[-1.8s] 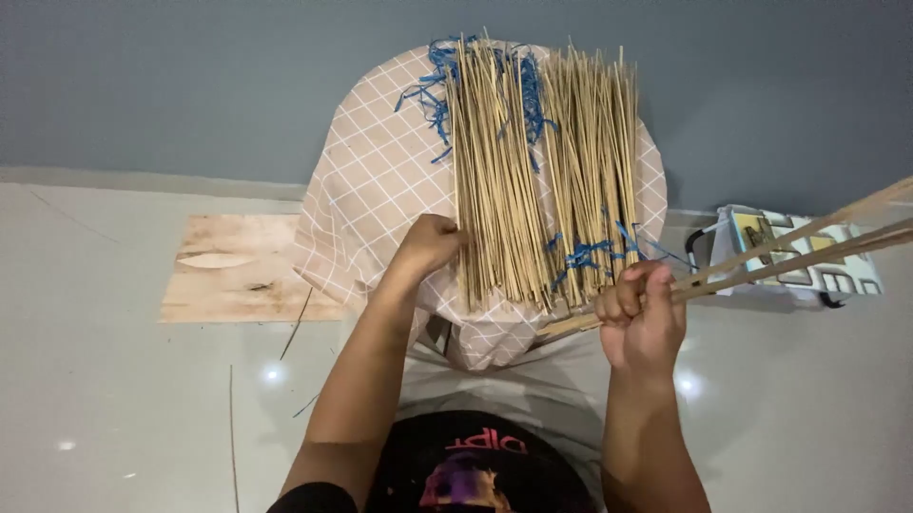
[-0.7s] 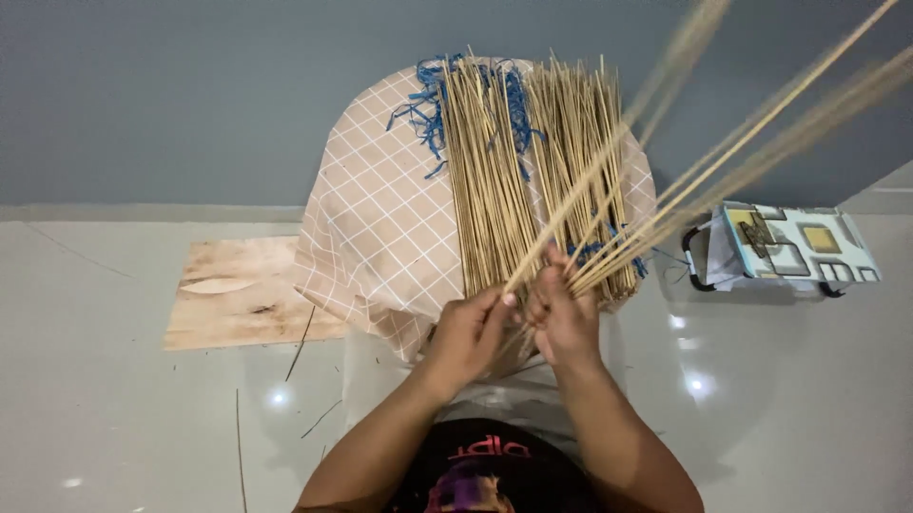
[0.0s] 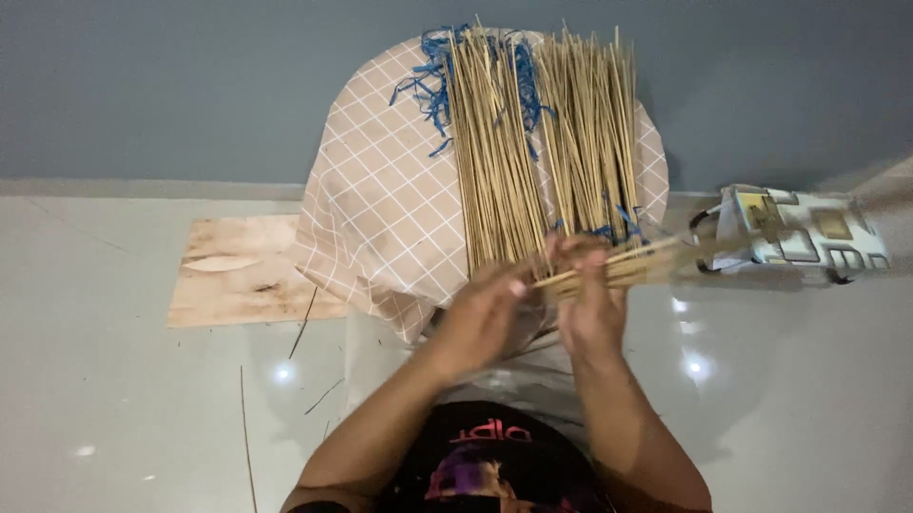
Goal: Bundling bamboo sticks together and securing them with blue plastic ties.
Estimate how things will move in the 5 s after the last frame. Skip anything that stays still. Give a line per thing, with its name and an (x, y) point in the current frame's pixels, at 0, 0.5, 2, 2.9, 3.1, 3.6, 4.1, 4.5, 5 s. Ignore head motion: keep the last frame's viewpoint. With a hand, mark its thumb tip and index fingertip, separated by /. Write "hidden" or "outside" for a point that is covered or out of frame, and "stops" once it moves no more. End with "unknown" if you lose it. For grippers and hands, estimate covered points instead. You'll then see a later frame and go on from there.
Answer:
bundle of bamboo sticks: (656, 259) (683, 212) (694, 219) (660, 217) (697, 251) (697, 237) (645, 202) (695, 222) (684, 214)
left hand: (526, 286)/(542, 264) (474, 246)/(459, 230) (473, 249)/(473, 238) (518, 291)/(525, 283) (452, 244)/(451, 243) (478, 247)/(470, 236) (515, 312)/(527, 312) (459, 213)/(449, 214) (469, 209)/(455, 207)
right hand: (604, 241)/(571, 245) (608, 252)/(581, 261) (621, 235)/(588, 235) (577, 244)/(544, 255) (661, 243)/(624, 243) (645, 244)/(613, 255) (551, 260)/(545, 265) (634, 240)/(604, 259) (609, 249)/(581, 269)

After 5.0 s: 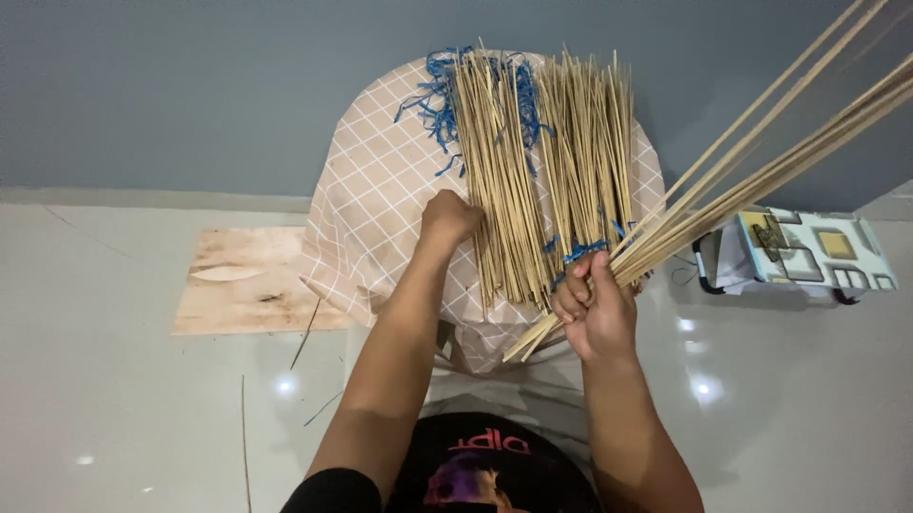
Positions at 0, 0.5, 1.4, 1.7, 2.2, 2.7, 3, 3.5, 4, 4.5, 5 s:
bundle of bamboo sticks: (685, 221) (681, 222) (668, 228) (625, 192) (594, 188) (634, 193) (464, 187) (359, 103) (360, 149) (288, 227) (297, 204)
left hand: (474, 216)/(461, 214) (443, 200)/(439, 196) (496, 264)/(487, 263) (513, 280)/(521, 270) (519, 291)/(519, 294) (516, 280)/(491, 231) (502, 269)/(499, 242) (388, 75)/(395, 121) (400, 139)/(399, 184) (356, 228)/(373, 278) (375, 235)/(398, 277)
right hand: (611, 255)/(583, 275) (606, 258)/(582, 278) (546, 267)/(533, 278) (539, 284)/(522, 277) (546, 242)/(539, 258) (565, 228)/(560, 222) (447, 308)/(459, 314) (491, 308)/(508, 271) (486, 316)/(503, 282) (441, 335)/(462, 265) (457, 342)/(453, 317)

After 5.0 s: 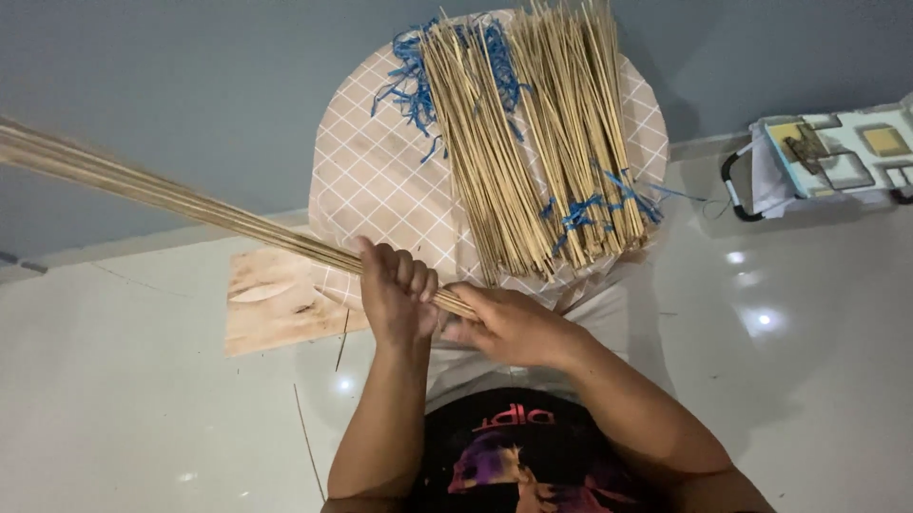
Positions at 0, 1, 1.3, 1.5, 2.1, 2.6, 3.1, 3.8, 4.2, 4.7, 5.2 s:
bundle of bamboo sticks: (264, 231) (290, 305) (276, 303) (267, 288) (283, 210) (349, 364) (352, 373) (376, 336) (434, 348) (436, 356) (411, 359)
blue plastic tie: hidden hidden hidden hidden hidden hidden (446, 140) (463, 193) (519, 295) (503, 304) (515, 326)
left hand: (351, 243)/(384, 279) (391, 262)/(411, 304) (356, 275)/(394, 318) (386, 284)/(419, 335) (413, 315)/(421, 268) (434, 323)/(423, 318) (388, 311)/(392, 333) (414, 316)/(415, 329) (479, 323)/(475, 308) (500, 322)/(518, 260) (503, 318)/(509, 281)
right hand: (454, 333)/(449, 308) (518, 246)/(482, 228) (443, 336)/(449, 309) (453, 337)/(470, 341) (456, 330)/(472, 360) (460, 312)/(478, 303) (460, 133)/(452, 134) (455, 121)/(439, 107) (516, 298)/(517, 281) (535, 307)/(533, 278) (539, 352)/(510, 322)

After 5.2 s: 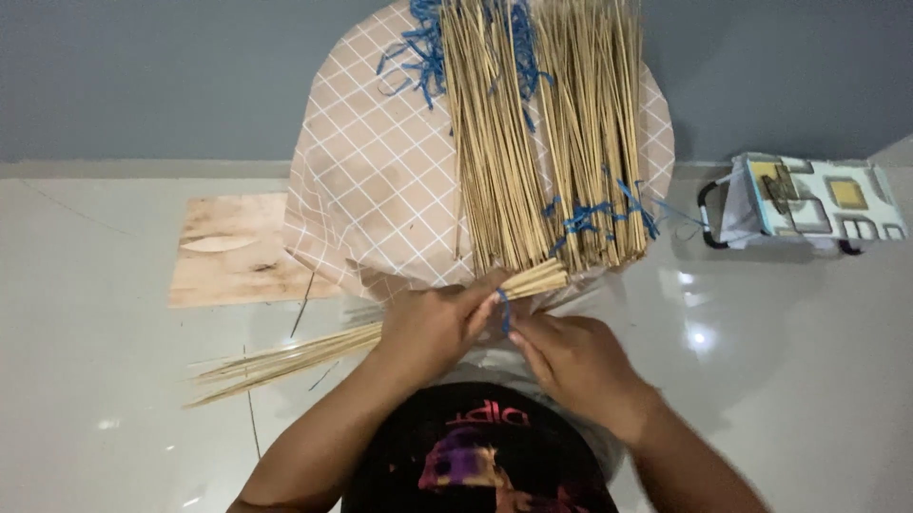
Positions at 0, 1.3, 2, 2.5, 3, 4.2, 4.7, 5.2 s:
bundle of bamboo sticks: (392, 331) (393, 327) (335, 304) (421, 150) (485, 143) (449, 216) stops
blue plastic tie: (505, 311) (524, 313) (508, 279) (529, 286) (549, 292) (490, 279) (491, 296) (483, 299)
left hand: (495, 301)/(505, 265) (513, 338)/(516, 327) (478, 297)/(488, 289) (546, 323)/(558, 307) (536, 319)/(548, 288) (482, 282)/(480, 277) (477, 294)/(470, 279) (477, 302)/(464, 288)
right hand: (525, 341)/(501, 306) (539, 327)/(547, 329) (492, 315)/(494, 306) (537, 339)/(529, 329) (541, 307)/(534, 299) (497, 283)/(495, 267) (498, 285)/(492, 280) (500, 289)/(492, 288)

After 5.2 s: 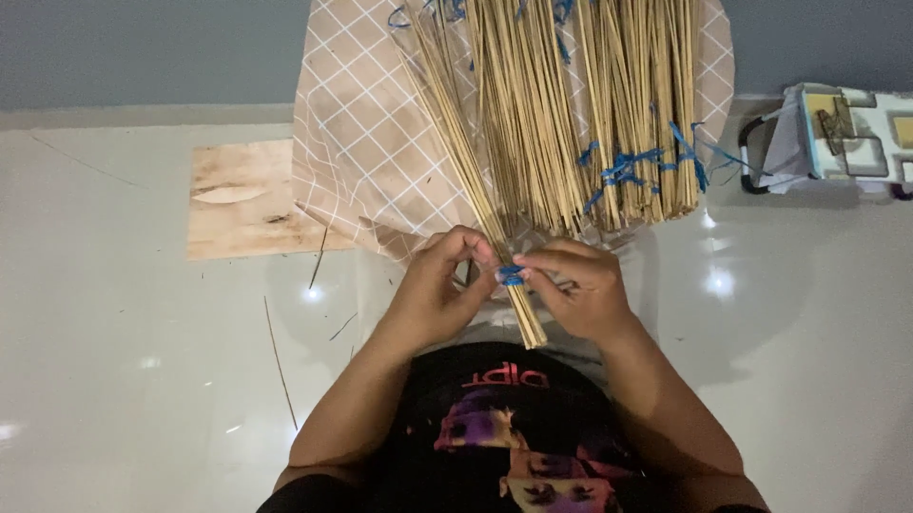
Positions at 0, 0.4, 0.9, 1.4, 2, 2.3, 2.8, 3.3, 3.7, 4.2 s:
bundle of bamboo sticks: (468, 185) (468, 193) (472, 180) (471, 178) (467, 176) (462, 178) (478, 179) (470, 215) (352, 112) (327, 33)
blue plastic tie: (509, 275) (505, 283) (508, 278) (511, 274) (510, 274) (493, 264) (503, 267) (490, 314) (454, 262) (416, 149)
left hand: (502, 278)/(489, 264) (510, 300)/(483, 265) (504, 282)/(522, 271) (505, 280)/(495, 250) (505, 284)/(515, 274) (464, 244)/(466, 251) (470, 243)/(472, 245) (495, 275)/(490, 285) (441, 231)/(448, 232) (404, 139)/(400, 146)
right hand: (527, 265)/(519, 264) (530, 272)/(506, 275) (521, 276)/(509, 279) (521, 278)/(512, 289) (517, 284)/(510, 281) (545, 285)/(515, 272) (542, 287)/(535, 277) (506, 323)/(502, 300) (532, 299)/(521, 289) (530, 295)/(519, 283)

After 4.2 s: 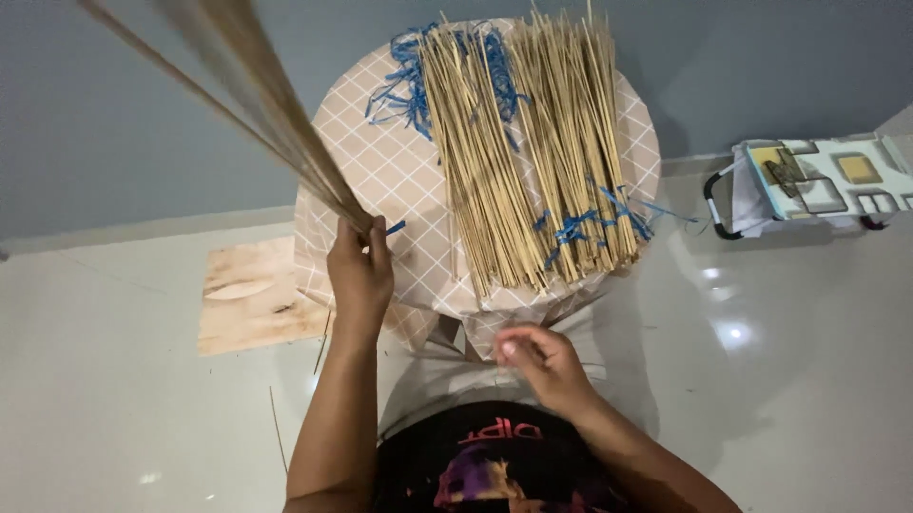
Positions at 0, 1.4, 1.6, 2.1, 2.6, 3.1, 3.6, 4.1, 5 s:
bundle of bamboo sticks: (311, 150) (563, 149) stops
blue plastic tie: (388, 231) (589, 217) (590, 207) stops
bunch of loose bamboo sticks: hidden hidden (447, 185) (408, 190) (498, 142) (480, 152) (444, 154) (477, 155) (498, 153)
left hand: (377, 224)/(374, 229) (500, 222)/(456, 214) (479, 246)/(465, 249) (422, 226)/(432, 235) (507, 268)/(497, 257) (483, 248)/(491, 261) (464, 254)/(474, 262) (479, 265)/(485, 276) (476, 265)/(479, 279)
right hand: (504, 347)/(494, 337) (593, 244)/(613, 231) (588, 269)/(601, 249) (538, 292)/(536, 274) (485, 234)/(481, 241) (483, 229)/(486, 247) (528, 214)/(514, 211) (504, 240)/(501, 242) (505, 233)/(505, 224)

